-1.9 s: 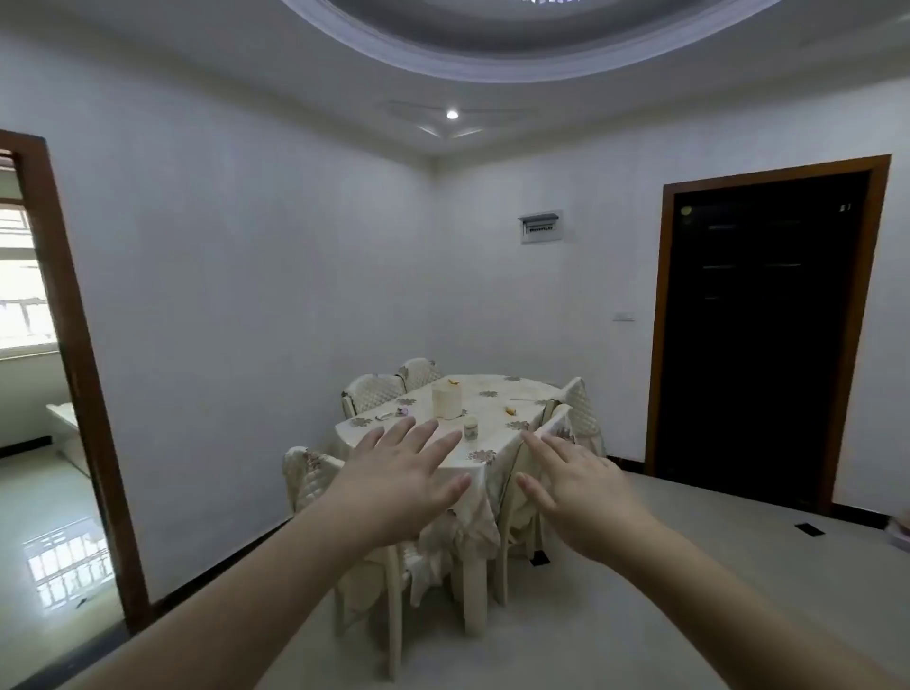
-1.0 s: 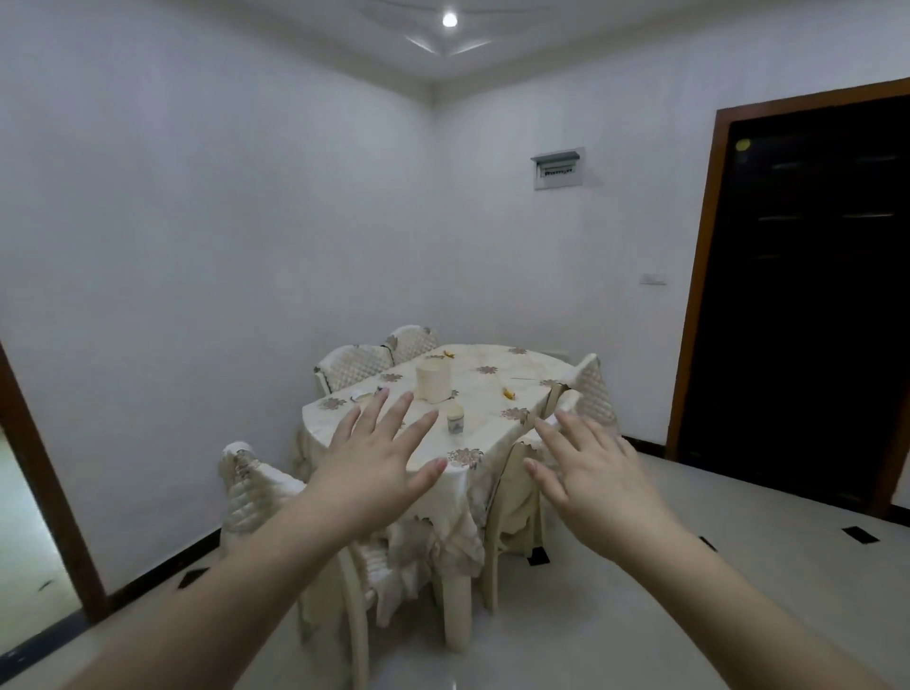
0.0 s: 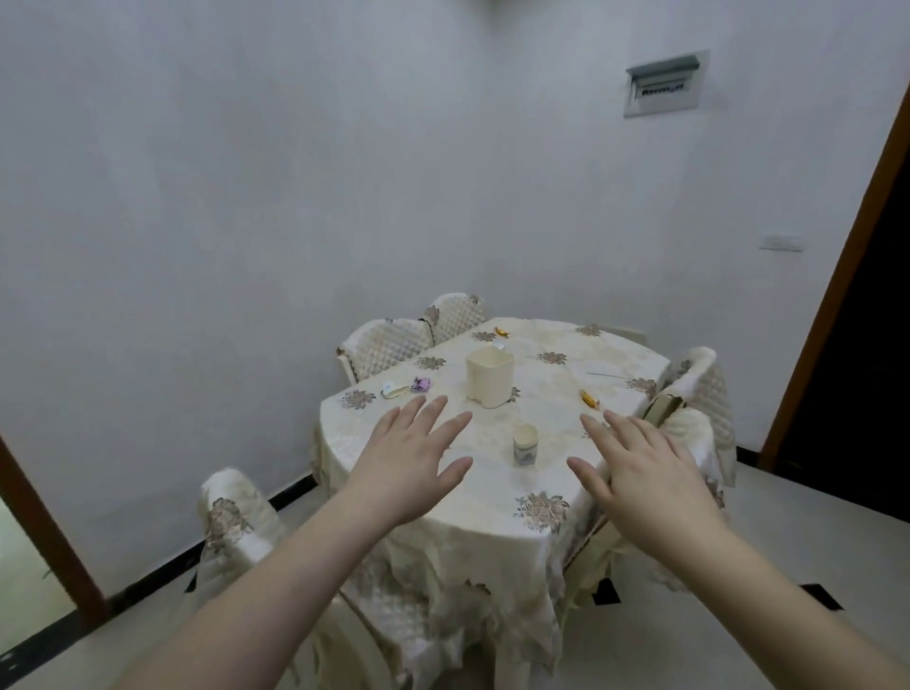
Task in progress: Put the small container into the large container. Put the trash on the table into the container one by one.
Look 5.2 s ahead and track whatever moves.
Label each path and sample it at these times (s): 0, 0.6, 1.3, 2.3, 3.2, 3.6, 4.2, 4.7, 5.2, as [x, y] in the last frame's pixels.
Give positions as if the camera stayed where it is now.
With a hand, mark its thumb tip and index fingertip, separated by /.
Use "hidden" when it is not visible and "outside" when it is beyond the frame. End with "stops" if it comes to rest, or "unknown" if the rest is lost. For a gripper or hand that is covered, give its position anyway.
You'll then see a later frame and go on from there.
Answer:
large cream square container: [489, 377] [489, 377] [489, 377] [491, 370] [472, 382] [464, 412] [490, 423] [489, 424] [506, 417]
small paper cup: [525, 444] [525, 444] [525, 444] [525, 444] [529, 444] [536, 422] [499, 408] [571, 516] [571, 516]
left hand: [468, 451]/[466, 403] [497, 374]/[488, 349] [479, 369]/[472, 351] [482, 364]/[480, 378] [459, 386]/[462, 391] [452, 413]/[451, 425] [472, 418]/[470, 431] [467, 421]/[466, 435] [482, 415]/[481, 426]
right hand: [572, 454]/[584, 408] [553, 371]/[557, 349] [508, 368]/[512, 358] [524, 396]/[524, 389] [533, 427]/[532, 430] [544, 411]/[543, 415] [509, 396]/[508, 402] [509, 392]/[504, 396] [565, 399]/[566, 392]

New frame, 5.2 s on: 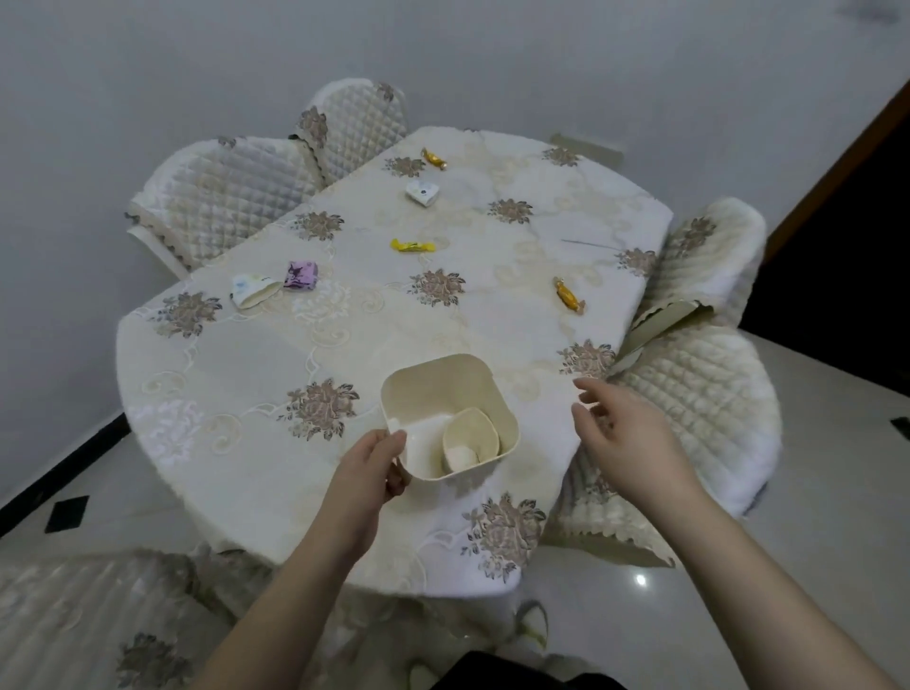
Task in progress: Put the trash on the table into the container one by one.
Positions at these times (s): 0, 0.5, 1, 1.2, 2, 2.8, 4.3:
large cream square container: [449, 418] [563, 413] [765, 399] [788, 397] [738, 304] [674, 264] [696, 273]
gold candy wrapper: [569, 296] [569, 296] [569, 296] [569, 296] [569, 296] [569, 296] [580, 324]
left hand: [402, 436]/[401, 456] [501, 408]/[498, 432] [698, 388]/[672, 410] [710, 392]/[713, 410] [681, 328]/[675, 345] [654, 295]/[634, 321] [674, 307]/[666, 330]
right hand: [575, 406]/[572, 378] [678, 406]/[678, 375] [839, 409]/[824, 374] [884, 401]/[868, 366] [769, 283]/[753, 262] [620, 270]/[595, 258] [664, 278]/[644, 276]

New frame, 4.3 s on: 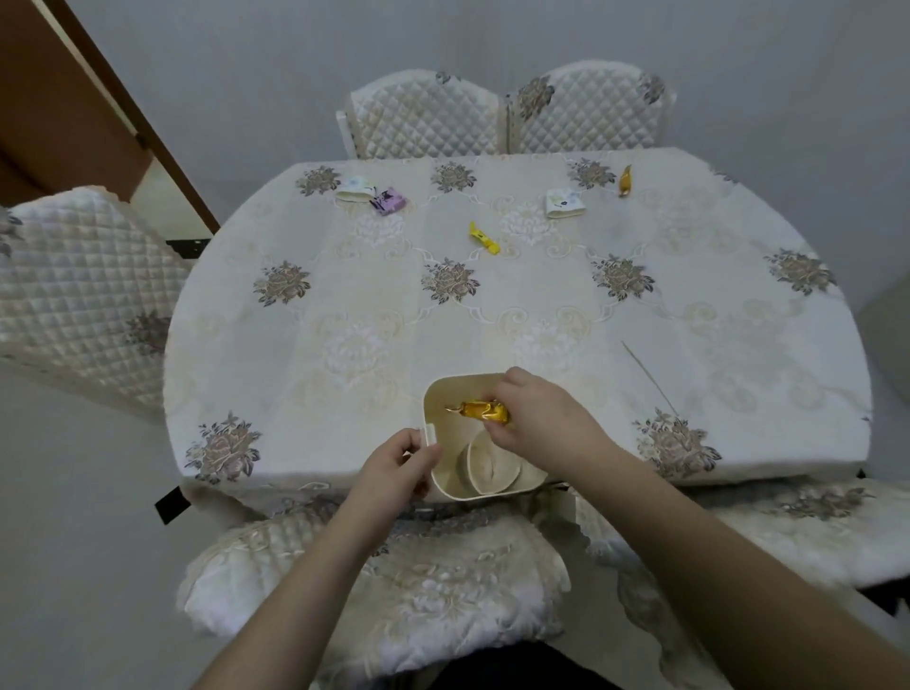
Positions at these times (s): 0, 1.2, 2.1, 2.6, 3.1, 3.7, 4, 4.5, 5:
large cream square container: [481, 437] [540, 407] [571, 377] [585, 372] [576, 390] [571, 452] [586, 445] [890, 533] outside
gold candy wrapper: [481, 410] [501, 432] stops
thin wooden skewer: [650, 378] [650, 378] [648, 368] [631, 351] [599, 373] hidden hidden hidden hidden
left hand: [440, 446]/[428, 463] [495, 412]/[484, 429] [541, 388]/[533, 408] [552, 387]/[549, 405] [541, 414]/[549, 427] [527, 474]/[527, 486] [532, 458]/[531, 479] [808, 519]/[770, 528] outside
right hand: [485, 418]/[481, 398] [673, 400]/[680, 385] [674, 390]/[668, 382] [681, 347]/[669, 349] [622, 382]/[604, 376] [713, 442]/[710, 399] [798, 526]/[809, 465] outside outside

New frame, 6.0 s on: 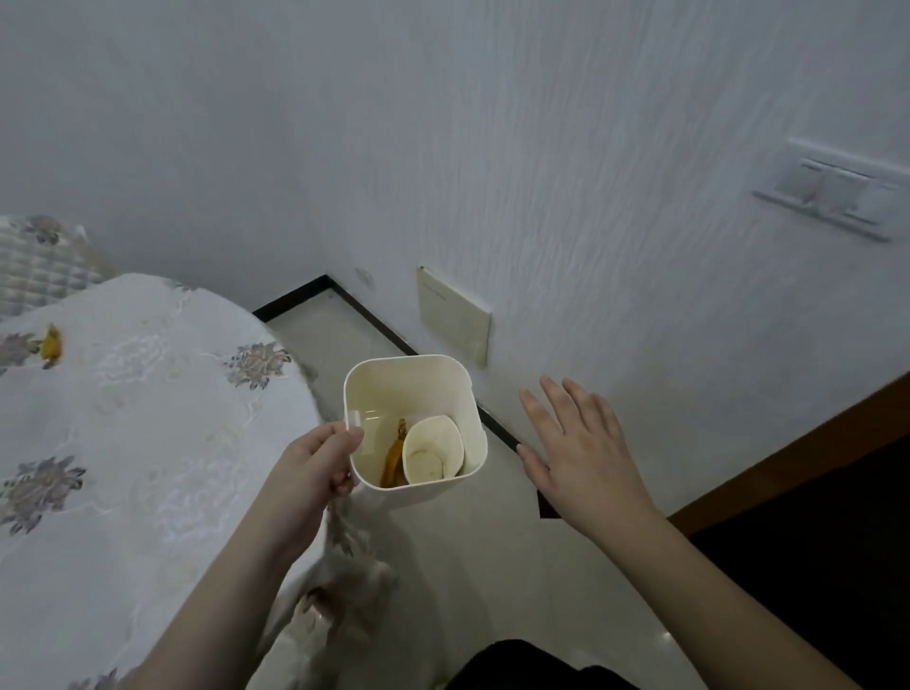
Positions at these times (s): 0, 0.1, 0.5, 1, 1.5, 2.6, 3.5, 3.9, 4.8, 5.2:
large cream square container: [415, 425] [416, 395] [434, 299] [405, 234] [317, 198] [158, 169] [31, 235] [32, 253] [73, 276] [41, 251]
gold candy wrapper: [51, 346] [51, 346] [51, 346] [51, 346] [51, 346] [51, 346] [51, 346] [51, 346] [65, 390] [147, 423]
left hand: [360, 432]/[355, 464] [365, 403]/[357, 432] [399, 307]/[404, 323] [378, 245]/[379, 259] [293, 209]/[301, 215] [146, 177]/[158, 186] [45, 245]/[61, 243] [58, 251]/[73, 246] [100, 264]/[121, 272] [67, 246]/[82, 248]
right hand: [526, 449]/[531, 396] [521, 421]/[521, 374] [508, 310]/[503, 275] [461, 242]/[451, 216] [374, 195]/[362, 173] [195, 159]/[168, 146] [34, 253]/outside [23, 306]/outside [20, 268]/[6, 282] [57, 253]/[50, 272]

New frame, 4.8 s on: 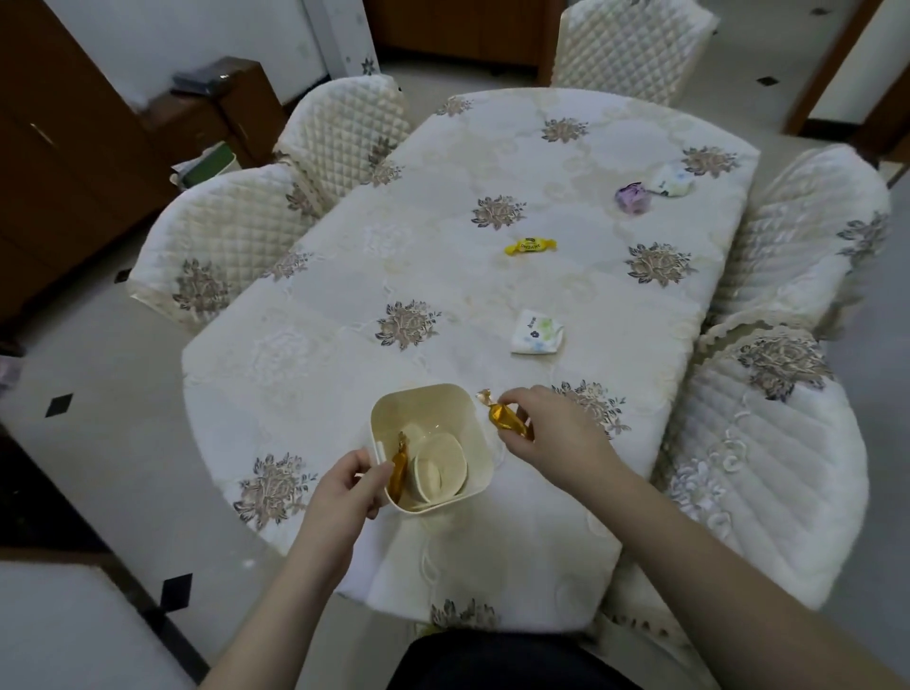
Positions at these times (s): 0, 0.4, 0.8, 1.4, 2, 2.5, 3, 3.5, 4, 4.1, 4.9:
large cream square container: [432, 448] [461, 443] [447, 426] [430, 355] [422, 341] [427, 355] [458, 394] [473, 422] [487, 451] [489, 457] [577, 574]
gold candy wrapper: [508, 417] [446, 439] [429, 409] stops
flattened white printed paper cup: [537, 333] [537, 333] [537, 333] [537, 333] [525, 337] [505, 327] [456, 397] [462, 422] stops
left hand: [389, 468]/[382, 483] [421, 460]/[416, 475] [403, 442]/[399, 458] [386, 365]/[386, 381] [383, 349]/[385, 360] [386, 364]/[387, 375] [416, 406]/[416, 417] [429, 435]/[420, 453] [435, 466]/[425, 487] [435, 470]/[424, 490] [511, 546]/[490, 577]
right hand: [499, 427]/[495, 404] [436, 449]/[446, 432] [532, 371]/[531, 356] [527, 350]/[531, 308] [507, 354]/[535, 313] [473, 345]/[508, 289] [478, 409]/[466, 375] [516, 398]/[493, 358] [569, 445]/[575, 407] [575, 458]/[582, 415] [735, 681]/[779, 616]

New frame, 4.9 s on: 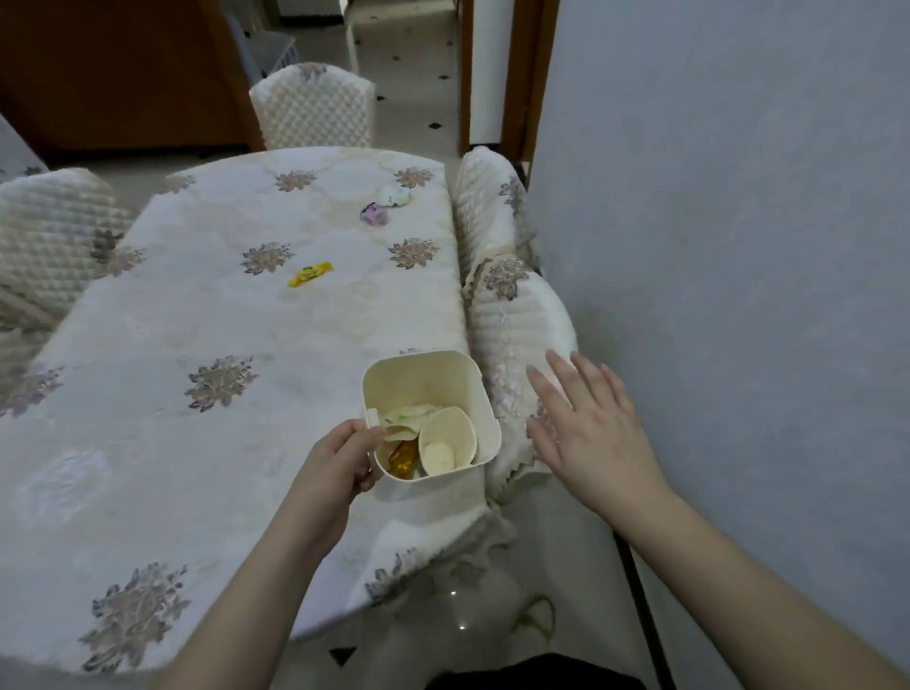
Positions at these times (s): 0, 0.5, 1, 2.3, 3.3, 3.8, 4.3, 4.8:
large cream square container: [431, 417] [630, 375] [682, 329] [481, 195] [408, 235] [376, 232] [356, 217] [353, 226]
left hand: [383, 432]/[377, 455] [574, 364]/[564, 389] [634, 322]/[619, 349] [454, 210]/[460, 222] [403, 257]/[411, 268] [384, 241]/[384, 267] [369, 238]/[381, 232] [368, 240]/[376, 240]
right hand: [537, 419]/[540, 376] [722, 419]/[734, 375] [769, 360]/[773, 317] [545, 187]/[529, 171] [404, 202]/[377, 184] [358, 218]/[330, 206] [327, 250]/[302, 246] [318, 266]/[309, 269]

